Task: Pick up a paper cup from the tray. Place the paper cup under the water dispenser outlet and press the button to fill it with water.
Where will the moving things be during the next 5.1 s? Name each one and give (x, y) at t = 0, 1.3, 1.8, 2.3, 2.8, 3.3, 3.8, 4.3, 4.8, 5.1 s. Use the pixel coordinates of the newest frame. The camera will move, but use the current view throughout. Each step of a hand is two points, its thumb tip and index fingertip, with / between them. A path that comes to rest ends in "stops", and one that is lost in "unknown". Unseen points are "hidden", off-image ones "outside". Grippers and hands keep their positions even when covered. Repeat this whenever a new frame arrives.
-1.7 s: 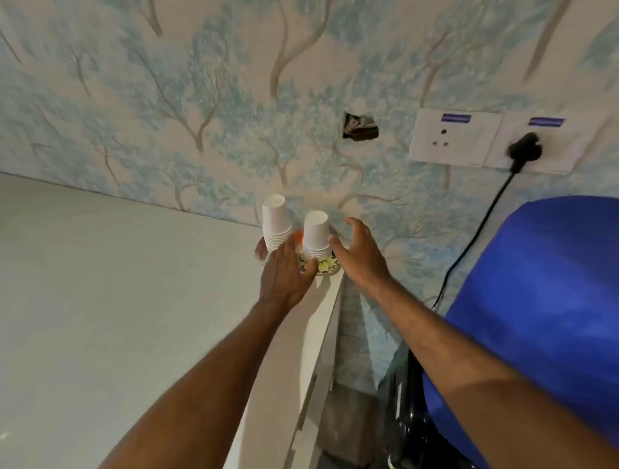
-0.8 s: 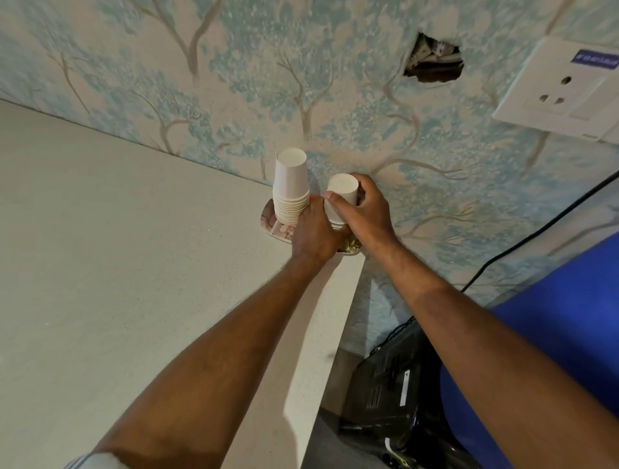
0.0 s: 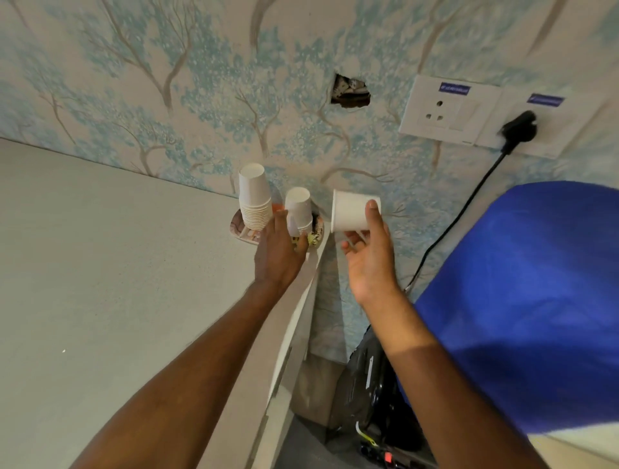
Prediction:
white paper cup: (355, 211) outside outside outside stops
left hand: (306, 237)/(289, 216) (404, 456)/(383, 415) (408, 433)/(378, 394) stops
right hand: (367, 214)/(360, 212) outside outside (391, 467)/(406, 452) outside/(414, 467) outside (423, 468)/outside stops

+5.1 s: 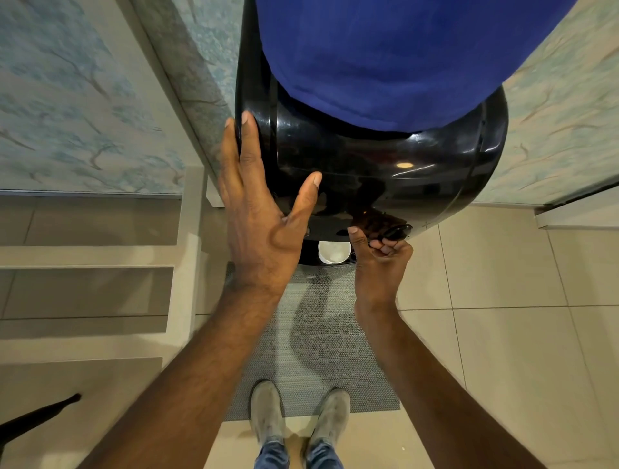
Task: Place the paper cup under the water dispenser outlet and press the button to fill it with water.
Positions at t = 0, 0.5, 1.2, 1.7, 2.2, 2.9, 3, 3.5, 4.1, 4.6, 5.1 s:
white paper cup: (334, 251) (334, 251) (334, 251) (334, 251) (334, 251) (334, 251) (334, 251) (334, 251) (334, 251) (332, 251) (344, 263)
right hand: (354, 231)/(386, 240) (354, 231)/(386, 240) (354, 231)/(385, 240) (354, 231)/(384, 240) (354, 231)/(385, 240) (354, 231)/(384, 240) (354, 231)/(385, 240) (353, 232)/(382, 241) (322, 269)/(358, 255) (314, 253)/(342, 233) (326, 271)/(350, 253)

